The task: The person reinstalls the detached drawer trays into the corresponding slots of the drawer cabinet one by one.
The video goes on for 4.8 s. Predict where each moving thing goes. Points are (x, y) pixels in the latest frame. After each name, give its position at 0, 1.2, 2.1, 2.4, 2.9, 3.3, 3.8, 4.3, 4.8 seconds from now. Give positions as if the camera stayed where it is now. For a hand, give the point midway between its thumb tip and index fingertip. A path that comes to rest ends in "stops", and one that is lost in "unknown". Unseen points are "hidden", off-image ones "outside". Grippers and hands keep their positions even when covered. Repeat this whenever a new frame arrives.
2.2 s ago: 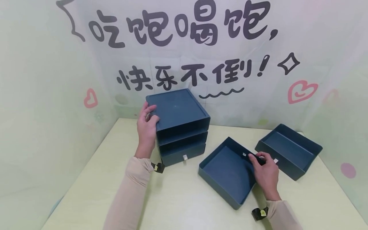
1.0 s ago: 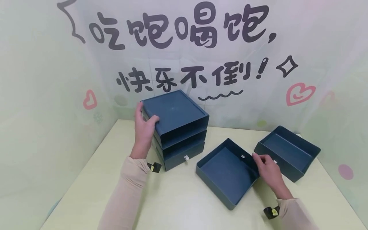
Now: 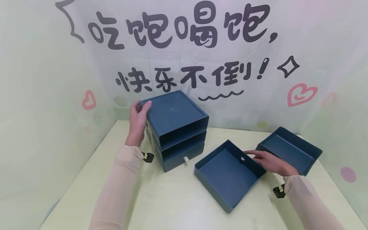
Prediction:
blue drawer tray with white tab: (229, 175) (230, 175) (227, 167) (227, 167) (226, 167) (228, 166) (228, 166) (227, 159) (223, 149)
left hand: (139, 101) (139, 105) (133, 110) (132, 109) (136, 108) stops
right hand: (242, 156) (245, 160) (247, 163) (246, 164) (245, 165) (247, 165) (248, 164) (247, 161) (244, 154)

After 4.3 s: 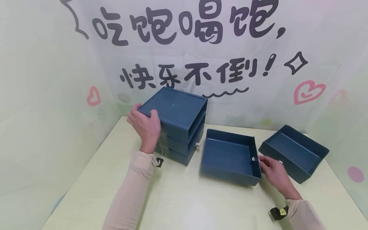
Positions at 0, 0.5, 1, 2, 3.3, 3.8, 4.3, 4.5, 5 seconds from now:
blue drawer tray with white tab: (231, 158) (227, 147) (223, 146) (222, 145) (218, 143) (217, 143) (214, 143) stops
right hand: (251, 160) (248, 152) (246, 151) (244, 149) (239, 146) (235, 146) (230, 147) (228, 146) (225, 146)

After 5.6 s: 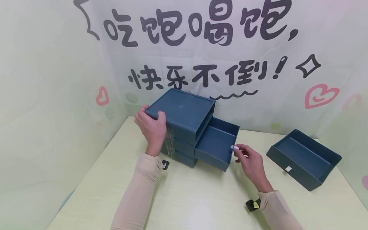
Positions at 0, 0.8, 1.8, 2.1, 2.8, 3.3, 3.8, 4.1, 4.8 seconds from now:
blue drawer tray with white tab: (217, 143) (214, 142) (212, 142) (211, 141) (208, 140) (207, 140) (207, 139) (206, 138) (204, 137)
right hand: (229, 148) (224, 146) (218, 145) (216, 145) (212, 143) (209, 142) (207, 141) (206, 141) (202, 139)

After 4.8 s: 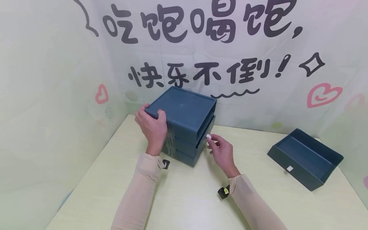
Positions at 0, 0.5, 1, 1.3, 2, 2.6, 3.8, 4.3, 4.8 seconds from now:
right hand: (203, 138) (201, 137) (200, 137) (200, 137) (238, 137) (274, 153) (283, 172) (283, 173) (291, 172)

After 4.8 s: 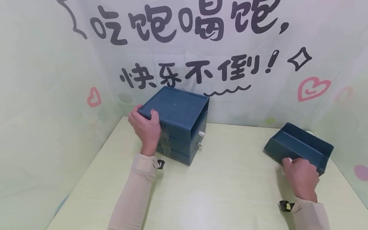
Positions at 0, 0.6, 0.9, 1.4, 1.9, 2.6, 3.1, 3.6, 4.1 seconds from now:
blue drawer tray with white tab: (299, 149) (308, 149) (309, 148) (304, 140) (294, 129) (280, 124) (266, 124) (254, 126) (242, 130)
right hand: (284, 166) (303, 159) (308, 158) (304, 153) (297, 148) (286, 145) (280, 144) (272, 144) (265, 146)

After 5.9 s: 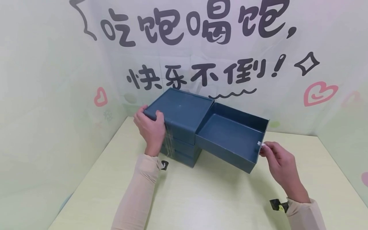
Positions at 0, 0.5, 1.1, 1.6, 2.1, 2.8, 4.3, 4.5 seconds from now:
blue drawer tray with white tab: (232, 136) (229, 135) (226, 134) (225, 133) (222, 132) (219, 130) (214, 128) (213, 127)
right hand: (256, 148) (251, 145) (245, 143) (242, 140) (239, 139) (231, 136) (221, 132) (217, 131)

